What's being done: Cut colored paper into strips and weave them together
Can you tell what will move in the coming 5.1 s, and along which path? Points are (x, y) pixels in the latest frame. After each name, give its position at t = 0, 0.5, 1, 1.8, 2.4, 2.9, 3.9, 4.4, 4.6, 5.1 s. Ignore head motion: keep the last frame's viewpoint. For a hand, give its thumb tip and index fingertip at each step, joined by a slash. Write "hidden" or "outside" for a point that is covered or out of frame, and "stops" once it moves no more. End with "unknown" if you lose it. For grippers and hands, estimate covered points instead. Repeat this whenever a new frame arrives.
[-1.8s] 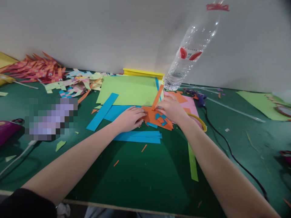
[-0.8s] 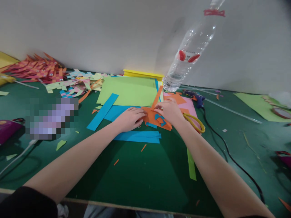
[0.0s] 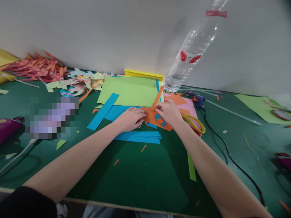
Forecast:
wide orange paper strip: (152, 116) (152, 115) (152, 115) (152, 112) (155, 103) (160, 93) (152, 92) (153, 87) (149, 85) (147, 96)
left hand: (143, 120)/(146, 117) (143, 120)/(146, 117) (142, 120)/(146, 117) (142, 121)/(146, 117) (142, 121)/(146, 116) (142, 121)/(146, 117) (142, 118)/(146, 114) (136, 111)/(141, 100) (134, 108)/(139, 97) (146, 115)/(141, 94)
right hand: (156, 108)/(155, 110) (157, 108)/(153, 110) (156, 108)/(154, 110) (158, 104)/(158, 107) (165, 91)/(165, 92) (179, 81)/(180, 84) (176, 87)/(178, 92) (174, 87)/(176, 90) (173, 88)/(175, 91) (158, 94)/(161, 95)

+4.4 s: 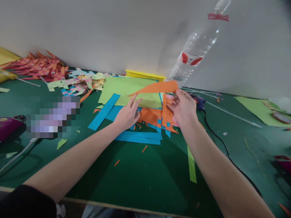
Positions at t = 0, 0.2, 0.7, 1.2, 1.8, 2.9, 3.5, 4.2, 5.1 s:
wide orange paper strip: (155, 88) (151, 86) (149, 97) (149, 102) (149, 99) (120, 95) (120, 105) (119, 105) (118, 103)
left hand: (137, 111)/(142, 101) (136, 109)/(141, 98) (147, 115)/(143, 95) (149, 118)/(143, 97) (148, 119)/(142, 93) (133, 101)/(129, 98) (136, 118)/(135, 109) (136, 123)/(135, 109) (140, 121)/(139, 117)
right hand: (175, 89)/(178, 92) (175, 89)/(176, 92) (159, 96)/(162, 96) (159, 97)/(160, 99) (161, 95)/(160, 97) (152, 107)/(152, 106) (132, 148)/(138, 127) (142, 135)/(140, 127) (147, 130)/(145, 123)

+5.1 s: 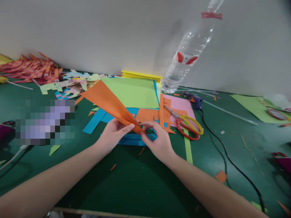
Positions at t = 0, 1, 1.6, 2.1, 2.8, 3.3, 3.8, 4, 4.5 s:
wide orange paper strip: (111, 105) (111, 111) (111, 110) (109, 110) (126, 117) (134, 116) (146, 123) (164, 132) (168, 125)
left hand: (135, 124)/(134, 118) (130, 119)/(125, 116) (139, 129)/(136, 128) (138, 130)/(136, 127) (122, 111)/(116, 108) (119, 109)/(114, 111) (128, 117)/(124, 119) (139, 129)/(134, 128) (139, 128)/(138, 128)
right hand: (143, 132)/(141, 125) (141, 131)/(140, 133) (141, 132)/(140, 133) (139, 134)/(139, 135) (151, 127)/(152, 129) (161, 123)/(160, 125) (148, 129)/(148, 129) (141, 136)/(144, 128) (147, 126)/(149, 131)

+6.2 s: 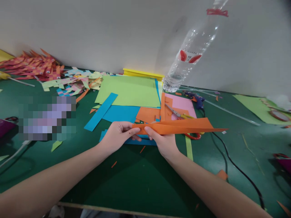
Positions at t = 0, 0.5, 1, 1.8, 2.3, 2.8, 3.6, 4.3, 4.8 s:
wide orange paper strip: (176, 127) (176, 127) (178, 129) (181, 131) (180, 130) (179, 129) (175, 128) (163, 125) (148, 117)
left hand: (141, 129)/(140, 133) (143, 129)/(140, 132) (141, 128)/(140, 132) (142, 128)/(141, 131) (145, 136)/(143, 137) (145, 137)/(144, 139) (143, 135)/(144, 139) (135, 131)/(131, 133) (124, 125)/(122, 125)
right hand: (146, 127)/(152, 136) (145, 127)/(151, 135) (145, 127)/(149, 135) (145, 127)/(150, 135) (144, 129)/(148, 136) (144, 130)/(148, 136) (144, 127)/(149, 137) (147, 123)/(148, 131) (156, 116)/(158, 123)

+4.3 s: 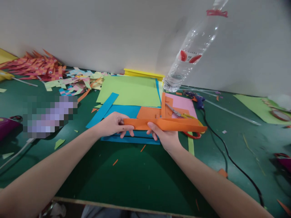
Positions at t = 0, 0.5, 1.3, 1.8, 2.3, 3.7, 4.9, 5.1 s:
wide orange paper strip: (164, 124) (149, 116) (139, 109) (139, 123) (135, 128) (139, 120) stops
left hand: (136, 129)/(132, 132) (125, 124)/(123, 124) (117, 105)/(115, 108) (136, 125)/(141, 117) (130, 123)/(134, 125) (128, 120)/(137, 116) (131, 123)/(127, 120) (131, 122)/(126, 121)
right hand: (148, 122)/(149, 130) (156, 115)/(158, 122) (158, 113)/(157, 115) (146, 126)/(145, 126) (147, 130)/(139, 129) (150, 124)/(145, 122) (156, 116)/(156, 115) (156, 116)/(155, 116)

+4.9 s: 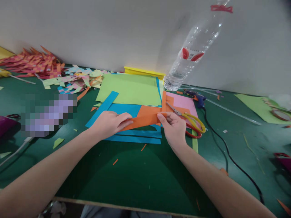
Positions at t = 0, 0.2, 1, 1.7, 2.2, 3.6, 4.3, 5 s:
wide orange paper strip: (141, 121) (140, 121) (143, 122) (139, 121) (124, 131) (113, 134) stops
scissors with red and yellow handles: (187, 120) (187, 120) (187, 120) (187, 120) (187, 120) (184, 117) (184, 121) (171, 138)
left hand: (132, 122)/(128, 119) (132, 121)/(127, 120) (135, 121)/(133, 126) (133, 122)/(130, 126) (127, 118)/(122, 119) (139, 133)/(144, 127) (135, 126)/(141, 123) (136, 127)/(140, 124)
right hand: (158, 115)/(157, 114) (157, 115)/(157, 115) (157, 116)/(154, 122) (161, 112)/(170, 125) (149, 124)/(158, 137) (189, 122)/(189, 116) (183, 127)/(187, 115) (175, 145)/(170, 131)

